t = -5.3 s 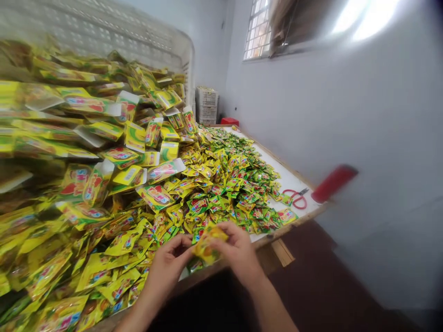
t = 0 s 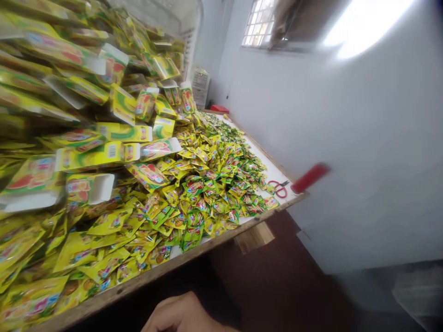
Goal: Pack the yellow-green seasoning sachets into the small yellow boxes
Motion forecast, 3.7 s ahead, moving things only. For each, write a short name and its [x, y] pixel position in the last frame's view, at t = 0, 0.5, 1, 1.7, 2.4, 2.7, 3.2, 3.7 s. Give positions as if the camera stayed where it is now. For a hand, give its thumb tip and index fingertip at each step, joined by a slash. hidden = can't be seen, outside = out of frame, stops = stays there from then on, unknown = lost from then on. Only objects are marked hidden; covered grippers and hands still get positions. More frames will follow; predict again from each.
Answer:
yellow-green seasoning sachets: hidden hidden [177, 258] [133, 245] [118, 273] [140, 271] [141, 279] [157, 251]
small yellow box: [88, 188] [88, 188] [88, 188] [88, 188] [88, 188] [88, 188] [87, 194] [146, 269]

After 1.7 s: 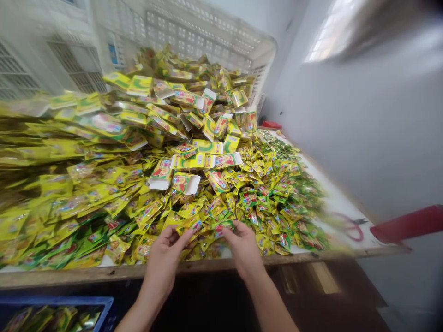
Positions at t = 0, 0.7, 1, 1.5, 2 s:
yellow-green seasoning sachets: [208, 228] [199, 244] [209, 250] [210, 257] [226, 239]
small yellow box: [185, 183] [185, 183] [185, 183] [186, 182] [210, 252]
left hand: [197, 229]/[194, 230] [197, 252]/[201, 249] [143, 247]/[145, 238] [180, 189]/[191, 173] [213, 257]/[207, 239]
right hand: [223, 228]/[224, 224] [195, 247]/[203, 239] [208, 256]/[210, 258] [209, 255]/[212, 260] [221, 238]/[230, 250]

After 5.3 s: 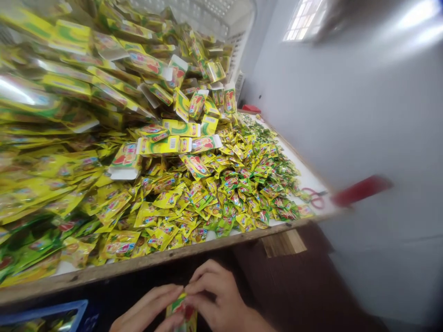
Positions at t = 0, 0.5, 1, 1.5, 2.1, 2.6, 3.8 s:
yellow-green seasoning sachets: hidden hidden [233, 229] [156, 240] [159, 250] [186, 247] [187, 274]
small yellow box: [126, 160] [126, 160] [126, 160] [126, 160] [126, 160] [126, 165] [179, 322]
right hand: [187, 306]/[184, 295] [211, 260]/[206, 255] [229, 229]/[231, 221] [168, 249]/[154, 237] [171, 252]/[165, 248] [184, 245]/[191, 249] [190, 283]/[188, 272]

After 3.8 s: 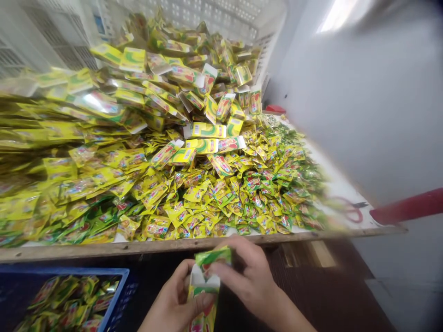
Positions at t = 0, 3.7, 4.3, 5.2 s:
yellow-green seasoning sachets: hidden [261, 189] [202, 207] [232, 211]
small yellow box: [183, 156] [183, 156] [183, 156] [171, 163]
left hand: [215, 293]/[207, 273] [175, 211]/[175, 205] [194, 207]/[196, 212] [165, 167]/[150, 149]
right hand: [215, 265]/[214, 256] [258, 190]/[261, 191] [204, 205]/[207, 207] [235, 210]/[232, 208]

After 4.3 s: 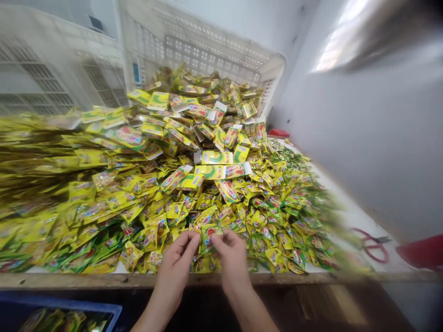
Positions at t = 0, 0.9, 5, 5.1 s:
yellow-green seasoning sachets: [210, 236] [240, 243] hidden hidden
small yellow box: [192, 181] [181, 192] hidden hidden
yellow-green seasoning sachets: hidden hidden [243, 226] [253, 229]
left hand: [202, 236]/[203, 242] [178, 195]/[166, 177] [173, 264]/[177, 256] [188, 242]/[192, 233]
right hand: [211, 234]/[215, 236] [243, 242]/[240, 239] [237, 229]/[244, 223] [245, 232]/[250, 228]

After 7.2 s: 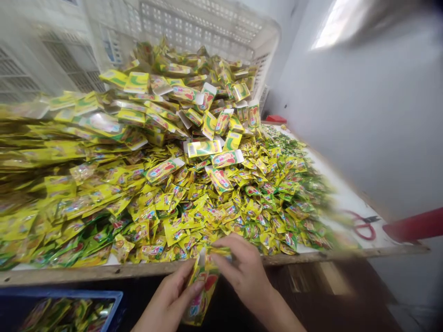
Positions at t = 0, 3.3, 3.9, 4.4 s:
yellow-green seasoning sachets: hidden hidden [254, 205] [252, 229]

